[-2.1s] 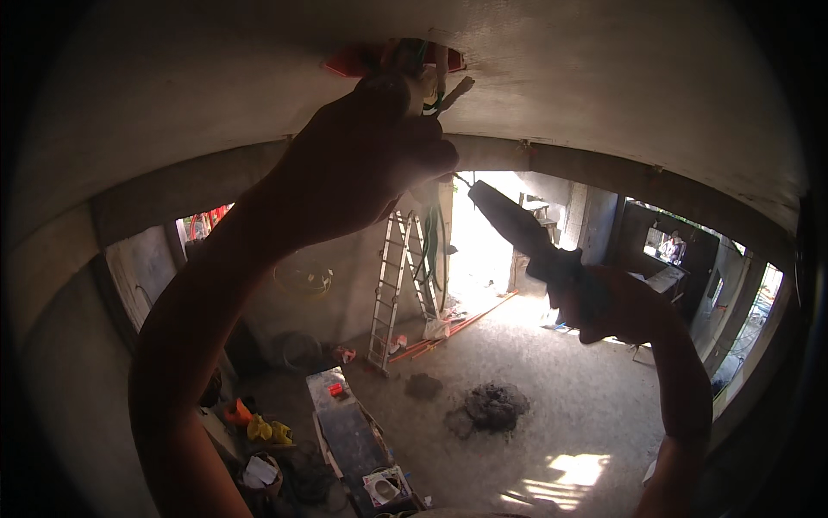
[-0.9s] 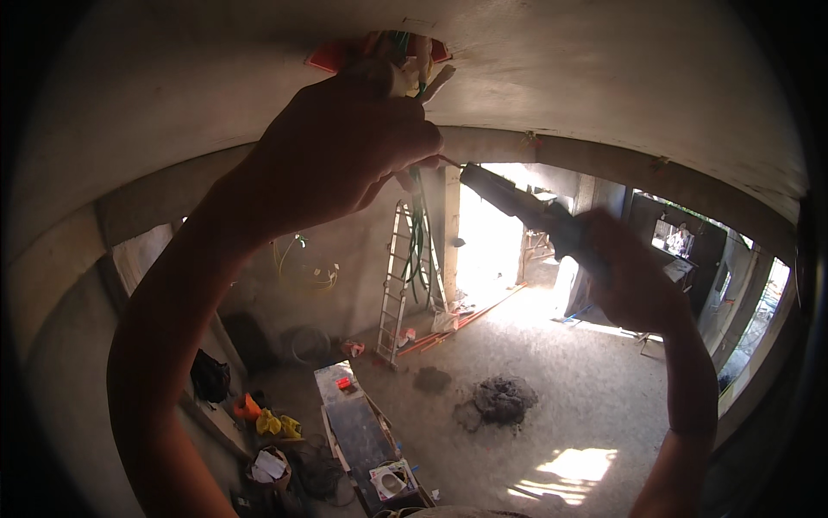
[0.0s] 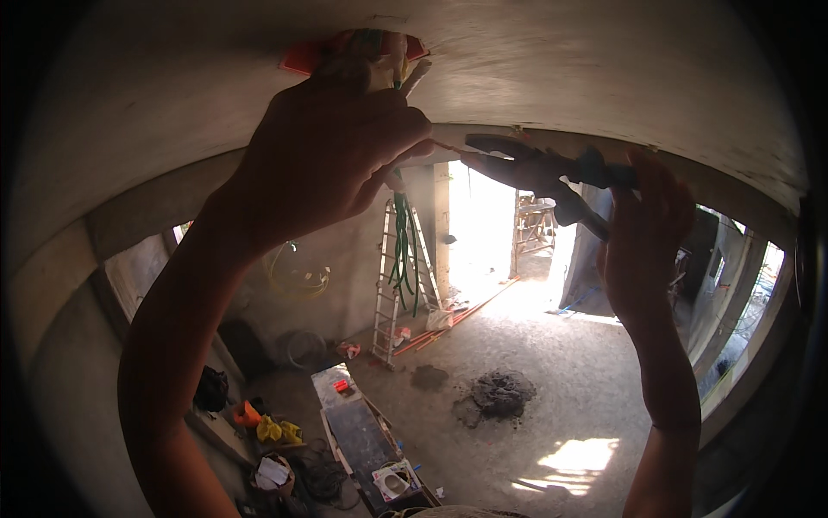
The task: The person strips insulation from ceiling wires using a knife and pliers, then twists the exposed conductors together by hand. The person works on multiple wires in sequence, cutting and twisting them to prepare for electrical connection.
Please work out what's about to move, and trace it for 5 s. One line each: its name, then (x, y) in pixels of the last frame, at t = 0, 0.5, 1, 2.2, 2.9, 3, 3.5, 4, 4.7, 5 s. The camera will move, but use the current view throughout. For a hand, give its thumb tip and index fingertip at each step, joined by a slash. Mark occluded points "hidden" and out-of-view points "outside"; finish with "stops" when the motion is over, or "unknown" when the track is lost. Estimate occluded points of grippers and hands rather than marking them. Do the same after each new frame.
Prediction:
blue-handled pliers: (554, 176) (534, 251) (562, 173) (563, 168) (527, 252) (532, 239) (557, 165) (539, 235) (555, 165) (561, 170)
green wires with twisted copper end: (433, 142) (425, 168) (434, 140) (433, 132) (424, 148) (427, 138) (423, 132) (427, 155) (427, 132) (434, 136)
left hand: (405, 153)/(408, 135) (379, 165)/(399, 152) (410, 152)/(412, 133) (398, 139)/(407, 125) (386, 152)/(398, 129) (393, 149)/(400, 124) (407, 146)/(391, 131) (385, 156)/(401, 134) (404, 143)/(403, 123) (391, 144)/(399, 135)
right hand: (621, 213)/(613, 185) (573, 316)/(556, 289) (625, 207)/(619, 177) (626, 192)/(625, 166) (560, 333)/(544, 303) (573, 274)/(559, 247) (620, 188)/(621, 174) (586, 319)/(562, 303) (623, 193)/(617, 173) (621, 192)/(620, 177)

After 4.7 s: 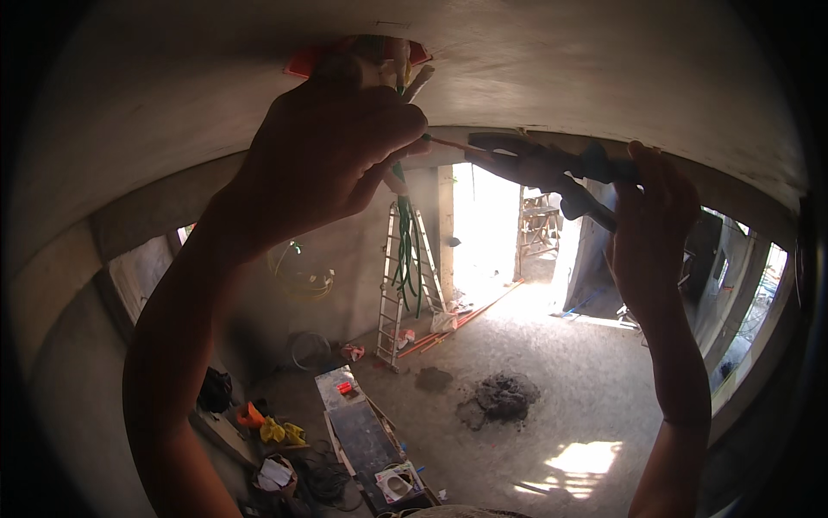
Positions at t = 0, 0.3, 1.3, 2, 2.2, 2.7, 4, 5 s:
blue-handled pliers: (559, 171) (564, 175) (484, 244) (445, 197) (446, 197) (500, 245) (511, 408) (540, 182)
roll of masking tape: (344, 71) (352, 74) (363, 89) (358, 90) (354, 89) (298, 81) (332, 85) (339, 69)
green wires with twisted copper end: (432, 139) (439, 143) (446, 159) (441, 135) (439, 135) (398, 170) (412, 148) (417, 146)
left hand: (409, 150)/(409, 131) (397, 151)/(405, 143) (431, 158)/(435, 145) (445, 137)/(446, 129) (437, 137)/(436, 129) (374, 178)/(405, 143) (391, 151)/(398, 139) (387, 149)/(392, 137)
right hand: (626, 198)/(620, 178) (624, 197)/(623, 182) (472, 325)/(452, 275) (438, 282)/(425, 235) (436, 276)/(430, 238) (469, 308)/(473, 266) (523, 438)/(527, 415) (593, 206)/(586, 183)

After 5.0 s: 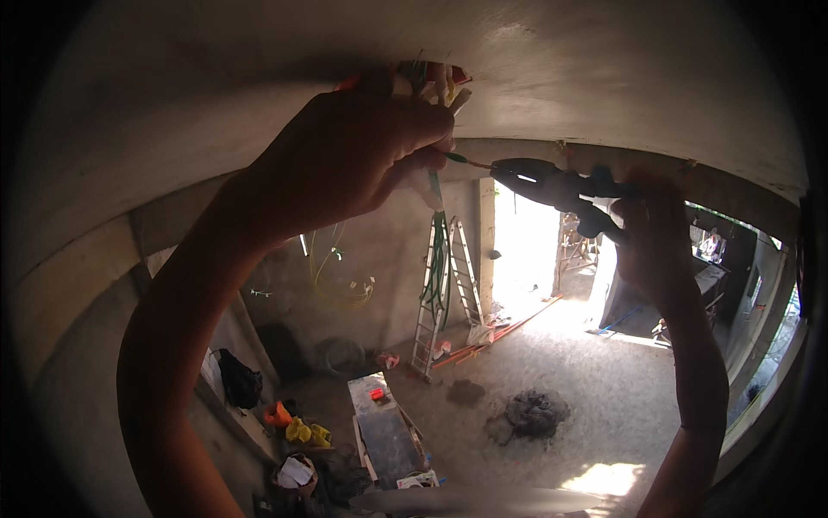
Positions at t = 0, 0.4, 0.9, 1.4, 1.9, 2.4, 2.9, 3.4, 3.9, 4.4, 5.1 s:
blue-handled pliers: (576, 194) (553, 232) (530, 199) (518, 190) (505, 211) (507, 247) (566, 228) (559, 186) (560, 183) (563, 178) (542, 469)
roll of masking tape: (386, 85) (395, 89) (391, 89) (387, 88) (382, 87) (380, 98) (389, 102) (383, 102) (386, 104) (394, 104) hidden
green wires with twisted copper end: (459, 158) (445, 171) (447, 125) (450, 124) (436, 144) (437, 172) (451, 171) (457, 163) (461, 155) (461, 155) (390, 162)
left hand: (432, 161)/(437, 150) (416, 173)/(436, 153) (456, 131)/(488, 107) (457, 130)/(497, 105) (445, 152)/(485, 126) (425, 180)/(472, 156) (428, 173)/(472, 155) (440, 165)/(465, 150) (450, 161)/(469, 146) (443, 162)/(471, 149) (327, 441)/(329, 451)
right hand: (626, 218)/(619, 195) (600, 283)/(571, 259) (539, 257)/(535, 207) (515, 248)/(507, 212) (501, 283)/(488, 247) (515, 313)/(497, 276) (599, 272)/(589, 250) (632, 222)/(611, 175) (629, 218)/(622, 188) (635, 207)/(631, 184) (536, 487)/(537, 485)

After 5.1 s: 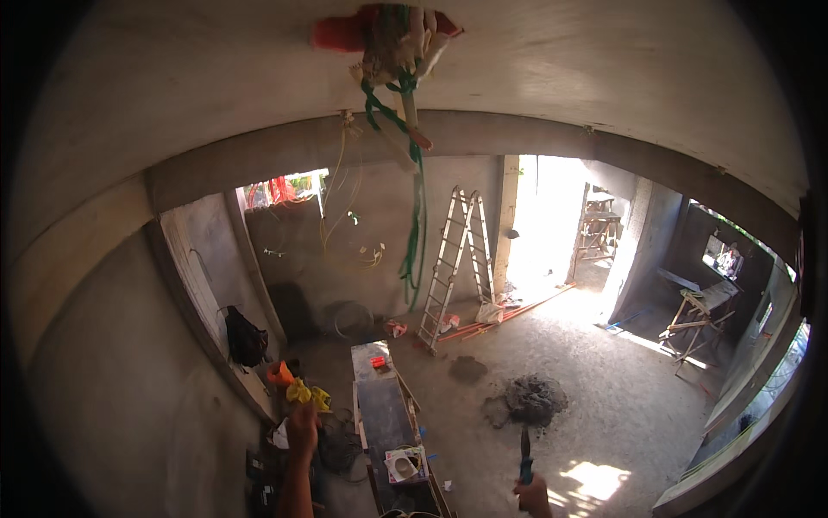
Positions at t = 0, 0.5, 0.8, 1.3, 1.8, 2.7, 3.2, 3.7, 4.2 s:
blue-handled pliers: (525, 464) (518, 504) outside outside outside stops
roll of masking tape: hidden hidden hidden hidden (398, 493) (524, 495) (514, 504) outside outside
left hand: (313, 406)/(315, 416) outside outside outside (399, 486)/(407, 489) (513, 502)/(513, 495) (507, 506)/(516, 507) (499, 506)/outside (500, 506)/(504, 517)
right hand: (517, 480)/(518, 478) outside/(533, 507) outside outside (426, 509)/(431, 491) (516, 504)/(522, 484) (511, 512)/(518, 493) outside/(514, 516) outside/(508, 515)

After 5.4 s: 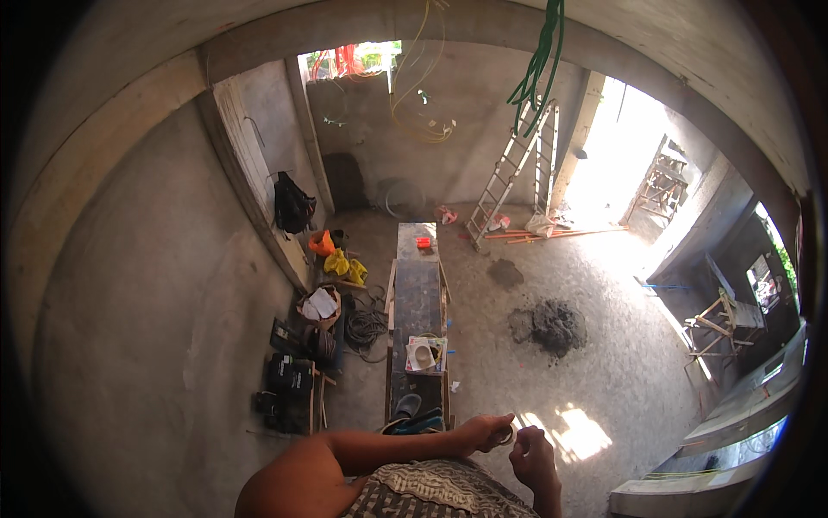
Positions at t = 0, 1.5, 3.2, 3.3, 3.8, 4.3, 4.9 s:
roll of masking tape: (505, 434) (542, 386) outside outside outside (613, 28) (628, 7)
left hand: (510, 416)/(504, 434) (514, 384)/(523, 371) outside outside outside outside outside
right hand: (517, 445)/(523, 434) (527, 404)/(552, 387) (614, 6)/outside outside outside (605, 35)/(631, 17) (615, 87)/(611, 10)

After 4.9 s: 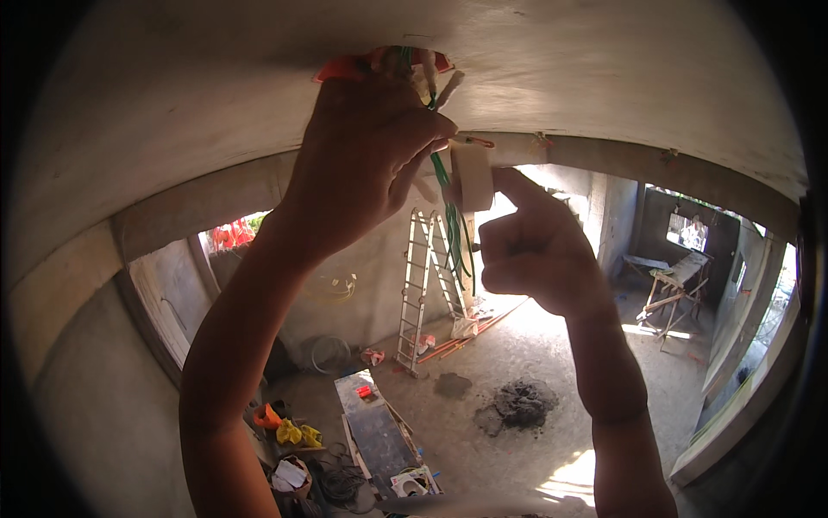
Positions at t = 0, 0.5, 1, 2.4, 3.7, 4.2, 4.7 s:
roll of masking tape: (474, 179) (475, 116) (492, 98) (474, 93) (477, 159) (470, 112) (474, 124)
green wires with twisted copper end: (459, 140) (450, 143) (452, 145) (440, 135) (453, 134) (449, 112) (451, 141)
left hand: (430, 143)/(444, 132) (435, 156)/(446, 137) (440, 149)/(445, 141) (421, 153)/(443, 129) (442, 141)/(445, 131) (422, 130)/(434, 110) (406, 155)/(430, 138)
right hand: (477, 261)/(461, 182) (514, 203)/(486, 126) (506, 167)/(495, 106) (464, 134)/(471, 114) (485, 152)/(455, 164) (458, 132)/(460, 128) (500, 157)/(464, 125)

